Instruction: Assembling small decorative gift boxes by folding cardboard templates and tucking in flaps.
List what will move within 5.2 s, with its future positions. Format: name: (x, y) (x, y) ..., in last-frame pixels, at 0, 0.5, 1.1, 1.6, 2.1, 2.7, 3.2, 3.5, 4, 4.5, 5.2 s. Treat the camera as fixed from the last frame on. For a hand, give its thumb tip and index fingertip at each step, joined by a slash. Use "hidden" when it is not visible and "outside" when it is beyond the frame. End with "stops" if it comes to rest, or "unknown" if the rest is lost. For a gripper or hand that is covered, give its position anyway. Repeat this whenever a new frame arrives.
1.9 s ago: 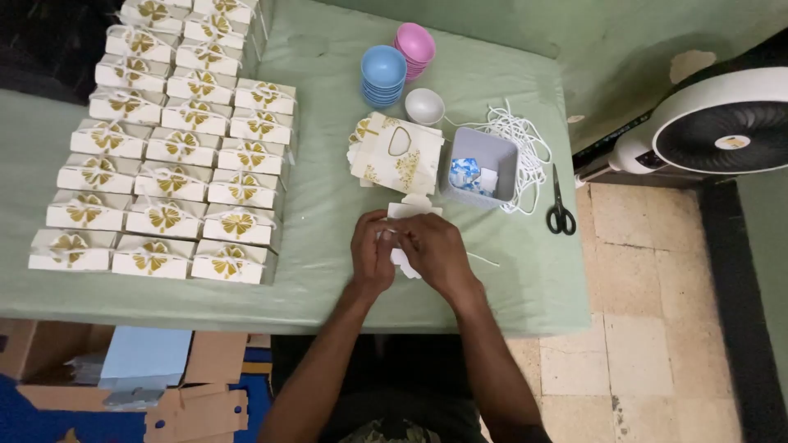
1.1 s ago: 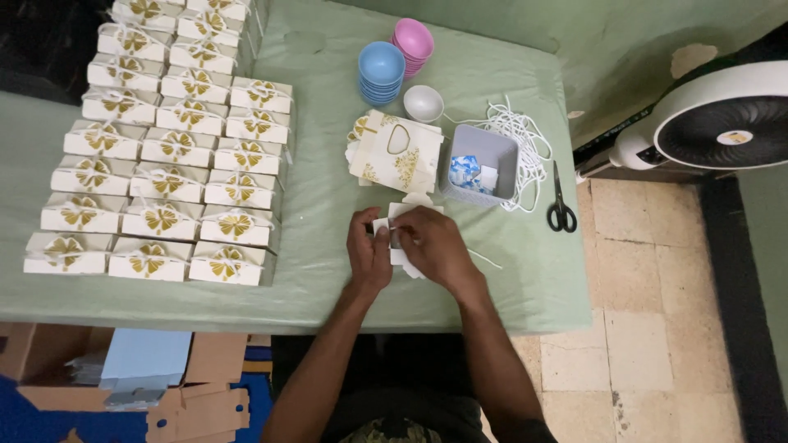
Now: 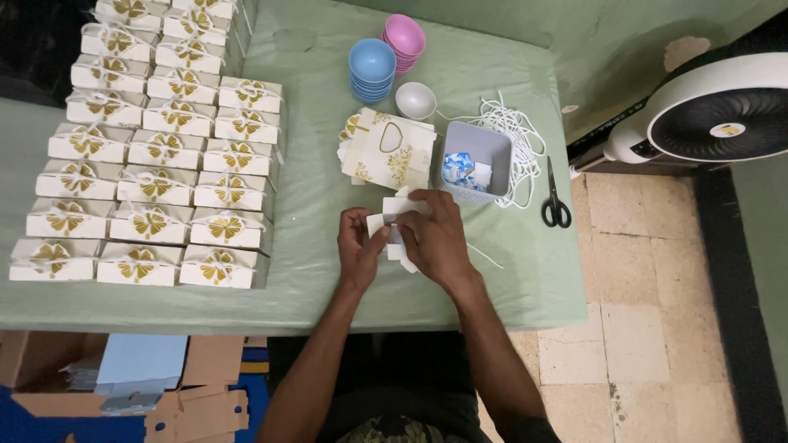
white gift box with gold butterfly: (401, 229) (398, 231) (395, 237) (402, 238) (407, 235) (409, 236) (410, 235) (412, 234) stops
short white cord: (475, 249) (474, 254) (485, 265) (481, 267) (471, 256) (468, 254) (469, 254) (470, 255) (470, 253) (469, 252) (416, 242)
left hand: (388, 226)/(370, 213) (381, 228)/(374, 214) (380, 223)/(376, 209) (389, 225)/(386, 211) (384, 224)/(383, 210) (383, 223)/(382, 209) (368, 214)/(377, 205) (381, 230)/(377, 211) (386, 233)/(385, 228) (380, 223)/(387, 234) (374, 225)/(374, 220)
right hand: (405, 223)/(401, 223) (399, 230)/(395, 232) (398, 231)/(396, 229) (402, 233)/(402, 235) (399, 230)/(395, 232) (395, 231)/(390, 232) (396, 232)/(390, 229) (396, 233)/(394, 231) (401, 233)/(400, 235) (396, 231)/(394, 229) (457, 223)/(452, 217)

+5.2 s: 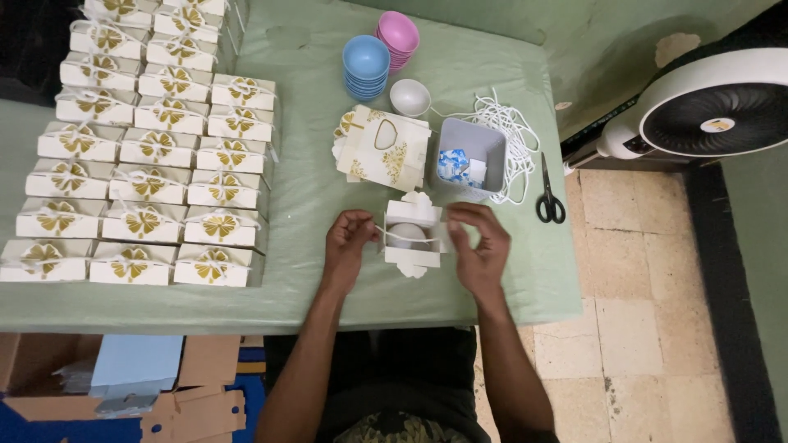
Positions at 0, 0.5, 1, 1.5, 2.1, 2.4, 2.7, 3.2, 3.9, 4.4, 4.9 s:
left hand: (369, 223)/(369, 218) (372, 230)/(374, 229) (367, 234)/(375, 230) (364, 237)/(373, 236) (364, 237)/(372, 237) (360, 239)/(368, 237) (360, 240)/(368, 238) (345, 238)/(357, 224) (365, 239)/(374, 232) (360, 236)/(363, 234) (361, 239)/(366, 237)
right hand: (452, 219)/(447, 213) (451, 253)/(448, 245) (462, 253)/(461, 234) (456, 246)/(445, 241) (448, 245)/(442, 247) (450, 241)/(444, 245) (452, 243)/(442, 246) (467, 246)/(461, 231) (450, 243)/(446, 241) stops

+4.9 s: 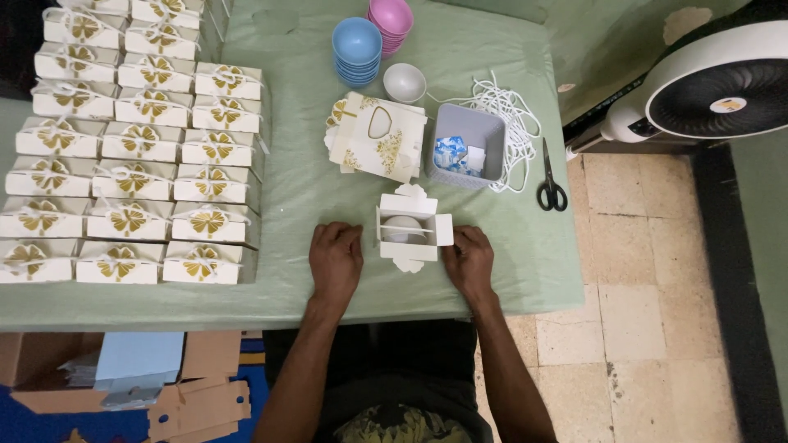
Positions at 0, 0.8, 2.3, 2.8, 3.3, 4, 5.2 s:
left hand: (357, 233)/(362, 231) (358, 234)/(366, 232) (405, 283)/(390, 220) (405, 276)/(393, 221) (405, 271)/(395, 221) (398, 258)/(394, 223) (408, 257)/(394, 220)
right hand: (447, 234)/(440, 238) (448, 234)/(443, 244) (413, 275)/(437, 224) (410, 270)/(429, 219) (409, 259)/(429, 215) (409, 255)/(428, 215) (423, 244)/(430, 209)

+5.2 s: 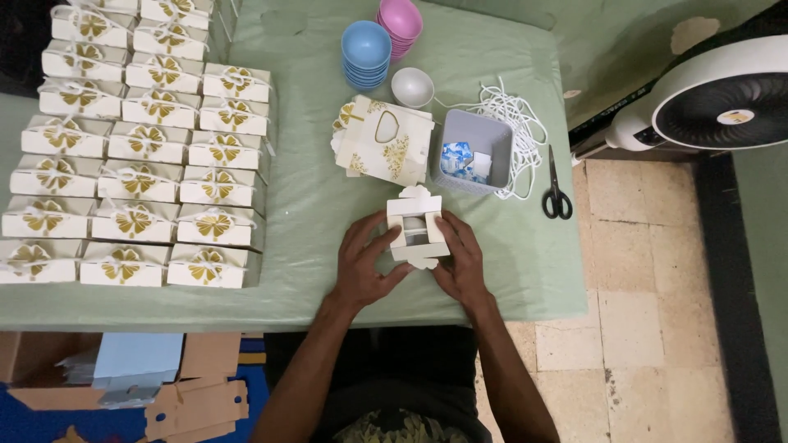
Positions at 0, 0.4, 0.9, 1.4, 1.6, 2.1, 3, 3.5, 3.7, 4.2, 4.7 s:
short white cord: (416, 231) (415, 231) hidden hidden hidden hidden hidden hidden hidden hidden (443, 243)
left hand: (413, 264)/(401, 226) (399, 247)/(402, 228) (408, 228)/(405, 228) (405, 229)/(404, 233) (405, 228)/(405, 232) (410, 231)/(404, 231) (409, 226)/(399, 233) (417, 226)/(409, 224) stops
right hand: (428, 250)/(436, 216) (421, 257)/(437, 217) (441, 233)/(434, 218) (445, 221)/(446, 204) (429, 205)/(432, 182) (428, 211)/(421, 206) (421, 215)/(422, 219) (418, 212)/(424, 218) (421, 212)/(437, 202) (421, 210)/(422, 216) (424, 215)/(420, 205)

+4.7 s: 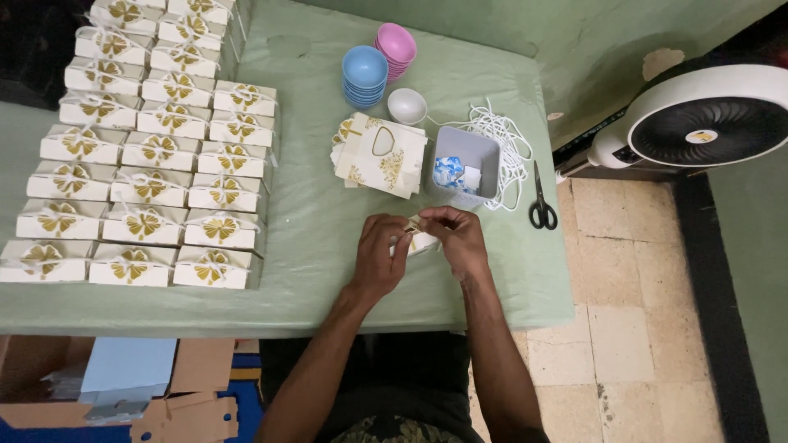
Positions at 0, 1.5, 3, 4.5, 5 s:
left hand: (410, 234)/(405, 237) (403, 224)/(402, 226) (401, 239)/(392, 253) (413, 231)/(407, 236) (412, 227)/(406, 233)

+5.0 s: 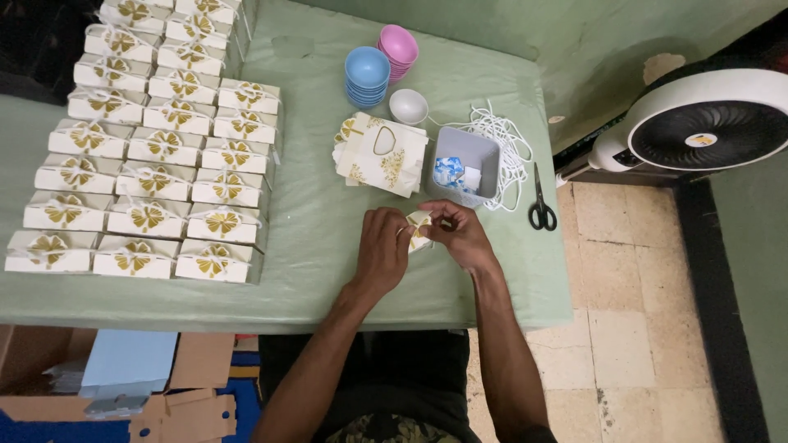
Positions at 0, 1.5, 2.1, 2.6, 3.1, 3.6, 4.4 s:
left hand: (412, 226)/(406, 232) (414, 225)/(409, 232) (415, 224)/(408, 230) (416, 224)/(410, 228) (412, 220)/(408, 220) (409, 215)/(408, 213) (408, 230)/(400, 222)
right hand: (418, 232)/(420, 209) (426, 228)/(427, 236) (424, 235)/(428, 241) (424, 238)/(429, 246) (419, 233)/(429, 211) stops

